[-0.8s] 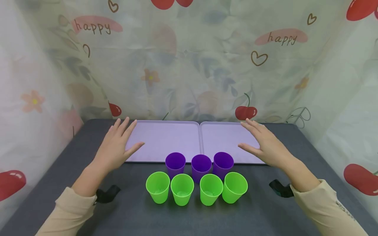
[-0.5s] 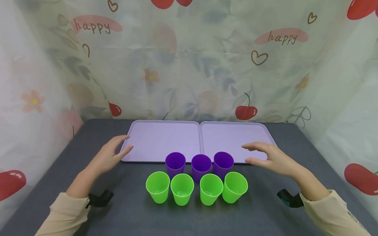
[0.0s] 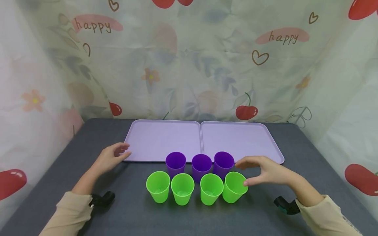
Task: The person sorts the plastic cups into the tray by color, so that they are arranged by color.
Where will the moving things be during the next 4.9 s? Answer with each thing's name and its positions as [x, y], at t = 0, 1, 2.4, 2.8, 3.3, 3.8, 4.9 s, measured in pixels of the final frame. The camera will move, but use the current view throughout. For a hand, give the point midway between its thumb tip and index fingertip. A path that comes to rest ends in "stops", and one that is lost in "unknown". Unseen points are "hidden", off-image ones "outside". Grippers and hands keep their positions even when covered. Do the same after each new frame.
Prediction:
green plastic cup: [234, 187] [235, 187] [229, 146] [214, 135] [192, 124] [172, 127] [147, 136]
right hand: [237, 172] [235, 181] [231, 143] [215, 132] [194, 122] [173, 125] [148, 131]

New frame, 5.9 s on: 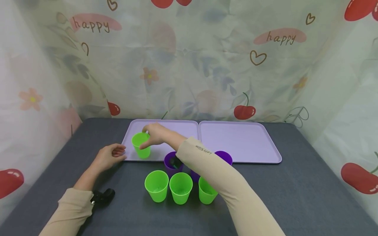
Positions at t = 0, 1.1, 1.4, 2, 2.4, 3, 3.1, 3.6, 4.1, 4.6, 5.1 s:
green plastic cup: [207, 189] [207, 189] [207, 189] [207, 189] [207, 189] [207, 189] [207, 189] [207, 189] [209, 188] [211, 185] [215, 175]
right hand: [144, 139] [166, 126] [184, 131] [209, 149] [212, 161] [211, 177] [210, 178] [210, 181] [210, 181] [212, 178] [218, 168]

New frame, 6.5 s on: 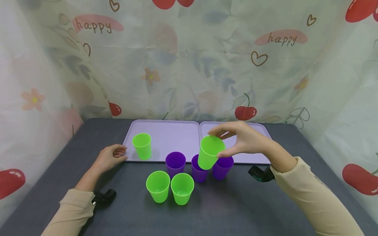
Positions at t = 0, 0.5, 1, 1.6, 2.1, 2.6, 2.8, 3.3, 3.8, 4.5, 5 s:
green plastic cup: [210, 152] [204, 143] [192, 140] [183, 136] [176, 136] [170, 139] [168, 141] [163, 144] [162, 146] stops
right hand: [213, 144] [206, 136] [194, 133] [185, 129] [177, 129] [170, 132] [168, 134] [163, 137] [162, 139] [161, 140] [164, 131]

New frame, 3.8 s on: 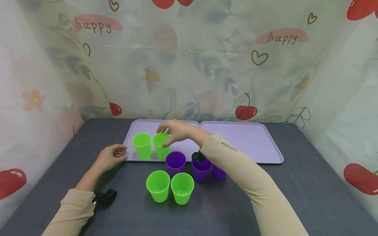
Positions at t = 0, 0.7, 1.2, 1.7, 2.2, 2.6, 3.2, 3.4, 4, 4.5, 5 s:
right hand: [162, 139] [161, 140] [164, 131] [179, 129] [196, 142] [202, 147] [199, 162] [197, 168] [189, 178] [185, 180] [183, 181]

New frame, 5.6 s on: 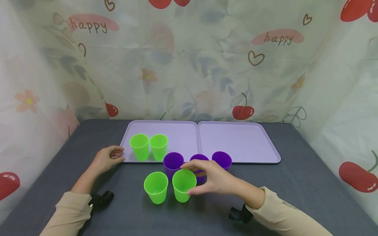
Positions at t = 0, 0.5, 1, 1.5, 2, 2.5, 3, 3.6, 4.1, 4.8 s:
green plastic cup: [184, 186] [189, 178] [195, 170] [198, 157] [198, 145] [195, 137] [189, 135] [183, 135] [180, 138] [178, 144]
right hand: [184, 178] [191, 171] [198, 162] [202, 149] [201, 138] [196, 131] [191, 127] [182, 128] [180, 131] [177, 138]

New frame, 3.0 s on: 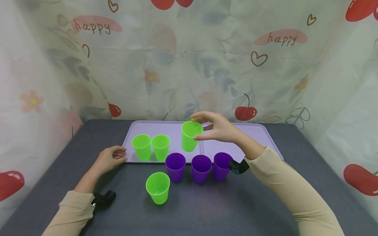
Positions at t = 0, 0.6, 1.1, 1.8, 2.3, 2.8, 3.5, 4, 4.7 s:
green plastic cup: [191, 136] [185, 136] [182, 139] [180, 144] stops
right hand: [193, 128] [185, 128] [182, 132] [179, 138] [179, 140] [181, 133] [185, 143] [179, 164] [167, 180]

